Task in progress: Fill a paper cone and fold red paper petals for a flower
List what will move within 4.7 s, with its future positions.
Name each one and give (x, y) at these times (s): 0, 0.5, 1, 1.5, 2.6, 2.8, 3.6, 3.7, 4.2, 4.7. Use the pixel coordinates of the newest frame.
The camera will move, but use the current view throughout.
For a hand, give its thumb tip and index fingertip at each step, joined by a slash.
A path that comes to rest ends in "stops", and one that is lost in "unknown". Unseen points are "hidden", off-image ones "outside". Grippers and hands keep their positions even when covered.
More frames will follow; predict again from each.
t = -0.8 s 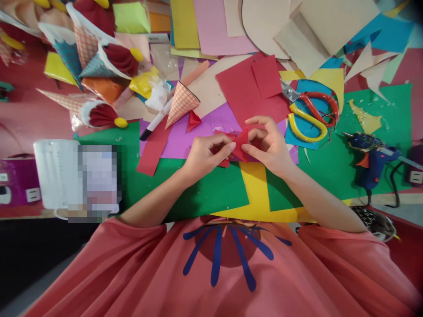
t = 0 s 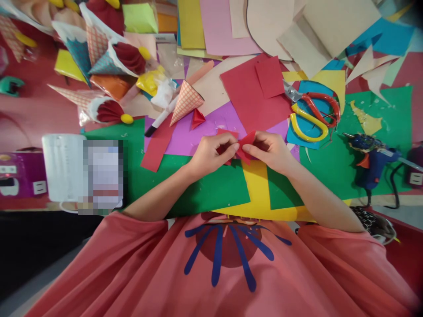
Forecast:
small red paper petal piece: (245, 144) (237, 140) (239, 140) stops
left hand: (239, 145)/(234, 153) (232, 137)/(226, 147) unknown

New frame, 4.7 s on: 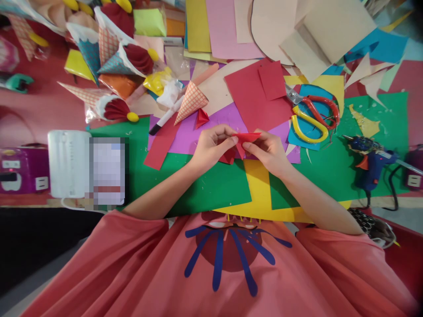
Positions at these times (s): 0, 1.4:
left hand: (244, 137)/(235, 140) (247, 142)/(247, 138)
right hand: (240, 144)/(242, 145) (249, 140)/(256, 144)

